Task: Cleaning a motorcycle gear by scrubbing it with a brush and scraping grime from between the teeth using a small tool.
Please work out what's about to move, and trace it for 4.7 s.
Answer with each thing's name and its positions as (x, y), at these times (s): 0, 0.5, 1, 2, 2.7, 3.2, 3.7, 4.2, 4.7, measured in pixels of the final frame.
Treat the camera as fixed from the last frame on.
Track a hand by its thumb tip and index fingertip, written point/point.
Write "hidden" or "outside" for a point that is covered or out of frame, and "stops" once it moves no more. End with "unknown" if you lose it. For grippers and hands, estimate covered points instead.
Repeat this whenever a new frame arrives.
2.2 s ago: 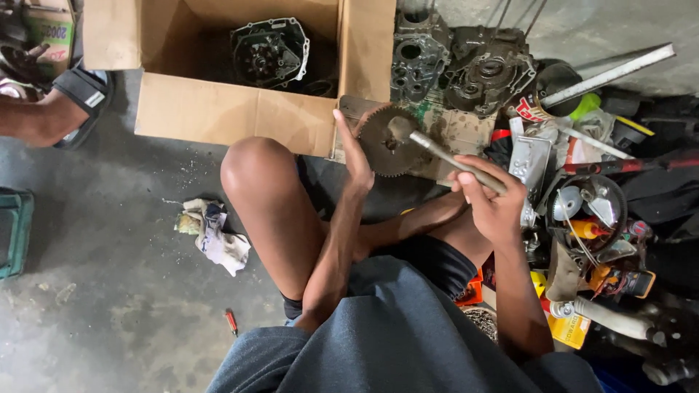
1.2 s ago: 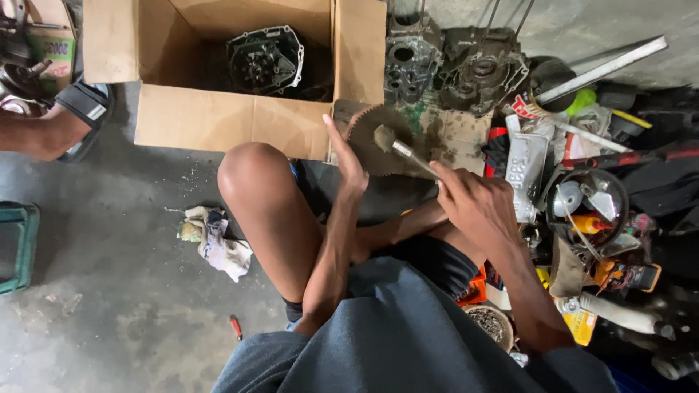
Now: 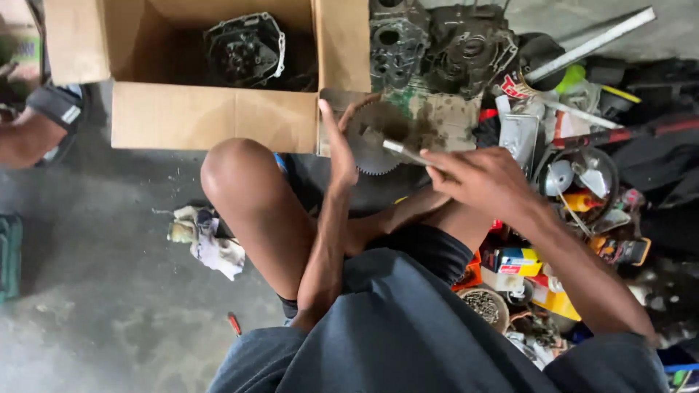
round toothed metal gear: (377, 138) (378, 136) (379, 134) (378, 142) (374, 145) (382, 143) (389, 141) (396, 145) (393, 145)
flat paintbrush with grey handle: (413, 155) (441, 132) (425, 152) (426, 167) (420, 154) (434, 168) (451, 156) (460, 169) (447, 165)
left hand: (319, 87)/(358, 84) (315, 96)/(355, 88) (314, 100)/(358, 93) (318, 97)/(370, 92) (319, 99)/(360, 99) (323, 99)/(373, 93) (332, 98)/(360, 97) (341, 106)/(402, 101) (339, 106)/(398, 104)
right hand: (436, 169)/(426, 158) (465, 146)/(456, 133) (445, 165)/(438, 154) (444, 174)/(444, 169) (449, 155)/(436, 148) (458, 177)/(446, 162) (473, 174)/(459, 148) (484, 181)/(468, 169) (471, 179)/(455, 168)

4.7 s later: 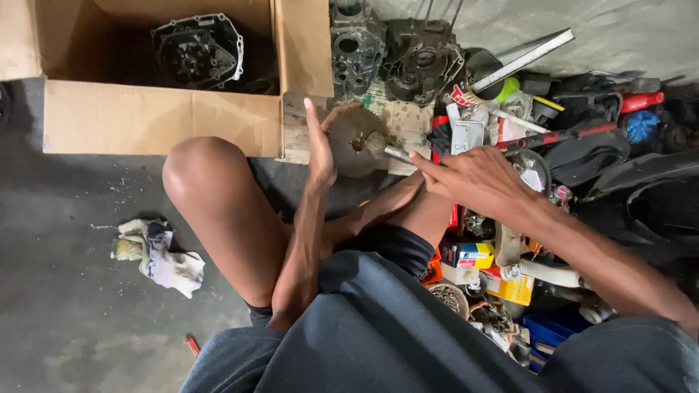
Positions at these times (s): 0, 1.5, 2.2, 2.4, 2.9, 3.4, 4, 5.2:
flat paintbrush with grey handle: (410, 158) (416, 157) (406, 148) (401, 142) (423, 147) (431, 131) (418, 132) (421, 124)
left hand: (302, 102)/(359, 102) (297, 102)/(358, 96) (308, 101)/(361, 97) (297, 105)/(354, 97) (303, 108)/(361, 101) (300, 101)/(360, 95) (301, 109)/(353, 101) (303, 77)/(335, 96)
right hand: (433, 170)/(418, 162) (440, 171)/(429, 163) (437, 151)/(410, 141) (437, 145)/(408, 139) (449, 156)/(442, 144) (456, 133)/(444, 125) (436, 133)/(421, 131) (447, 141)/(444, 120)

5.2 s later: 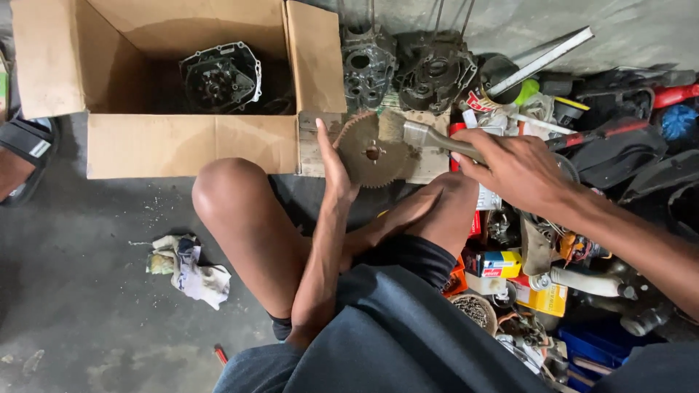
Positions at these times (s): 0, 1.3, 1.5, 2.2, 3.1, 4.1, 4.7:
flat paintbrush with grey handle: (435, 140) (435, 155) (430, 154) (434, 154) (415, 165) (432, 153) (435, 148)
left hand: (317, 98)/(350, 112) (316, 125)/(368, 115) (317, 121)/(370, 112) (320, 119)/(375, 115) (313, 106)/(340, 108) (323, 120)/(373, 116) (325, 104)/(348, 111)
right hand: (462, 156)/(459, 135) (470, 164)/(453, 147) (459, 162)/(445, 148) (454, 153)/(451, 149) (425, 178)/(431, 159) (471, 131)/(453, 154) (472, 121)/(452, 139)

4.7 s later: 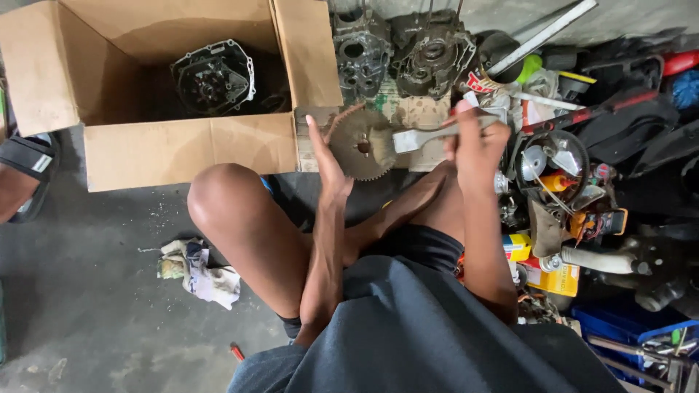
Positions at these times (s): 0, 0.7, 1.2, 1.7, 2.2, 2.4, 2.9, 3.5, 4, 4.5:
round toothed metal gear: (363, 144) (371, 148) (366, 147) (365, 152) (361, 150) (360, 148) (351, 145) (347, 142) stops
flat paintbrush with grey handle: (428, 135) (470, 127) (418, 130) (406, 131) (414, 134) (409, 132) (367, 156) (349, 172) (377, 184) (436, 130)
left hand: (307, 101)/(337, 104) (317, 122)/(369, 112) (318, 127)/(353, 118) (317, 129)/(357, 124) (311, 115)/(335, 115) (309, 127)/(354, 118) (293, 107)/(326, 102) (283, 114)/(317, 106) (281, 113)/(316, 108) (286, 99)/(304, 112)
right hand: (464, 104)/(445, 124) (499, 111)/(490, 136) (463, 114)/(440, 121) (435, 122)/(418, 128) (439, 127)/(427, 134) (435, 129)/(422, 140) (359, 167)/(365, 152) (355, 200)/(350, 177) (396, 209)/(385, 188) (446, 147)/(443, 124)

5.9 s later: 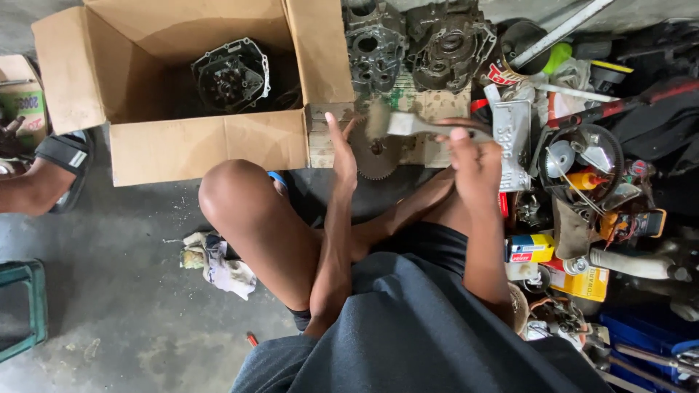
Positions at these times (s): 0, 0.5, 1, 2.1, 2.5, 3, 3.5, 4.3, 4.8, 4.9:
round toothed metal gear: (375, 147) (364, 143) (368, 144) (354, 135) (349, 133) (355, 133) (353, 134) (359, 133) stops
flat paintbrush with grey handle: (424, 127) (453, 123) (422, 126) (433, 124) (413, 140) (411, 144) (451, 117) (427, 151) (426, 153) (418, 155)
left hand: (326, 116)/(351, 115) (306, 99)/(339, 91) (310, 108)/(358, 93) (293, 112)/(326, 99) (286, 106)/(311, 102) (290, 102)/(313, 113) (289, 104)/(319, 111) (305, 125)/(326, 107) stops
right hand: (456, 127)/(440, 151) (483, 127)/(467, 124) (452, 126)/(433, 133) (470, 128)/(452, 120) (446, 136)/(431, 141) (440, 136)/(432, 164) (478, 130)/(467, 119) (460, 148)/(443, 144) (463, 146)/(448, 142) (449, 147)/(435, 145)

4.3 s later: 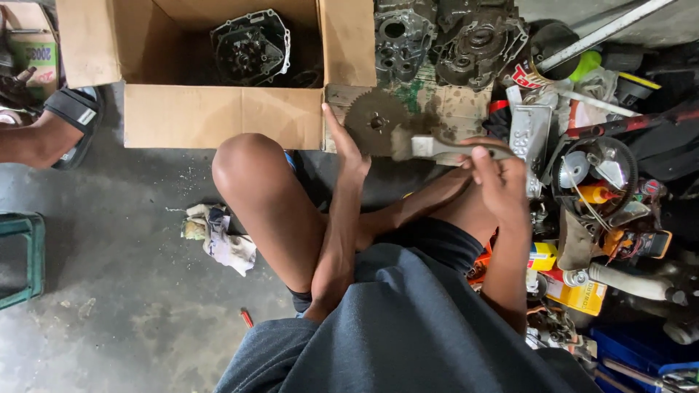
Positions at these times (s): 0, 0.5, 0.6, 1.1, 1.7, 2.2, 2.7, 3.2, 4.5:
flat paintbrush with grey handle: (446, 148) (445, 150) (436, 151) (460, 130) (469, 116) (461, 111) (430, 107) (429, 110) (457, 107)
left hand: (324, 109)/(346, 94) (322, 113)/(346, 97) (323, 112)/(347, 98) (334, 102)/(346, 106) (328, 93)/(359, 96) (314, 81)/(349, 85) (331, 97)/(359, 97) (340, 88)/(368, 91) (326, 101)/(362, 84)
right hand: (480, 148)/(463, 143) (483, 147)/(468, 141) (468, 146)/(454, 143) (505, 122)/(480, 122) (511, 113)/(490, 109) (492, 109)/(476, 108) (468, 99)/(447, 100) (470, 99)/(448, 100) (497, 101)/(475, 100)

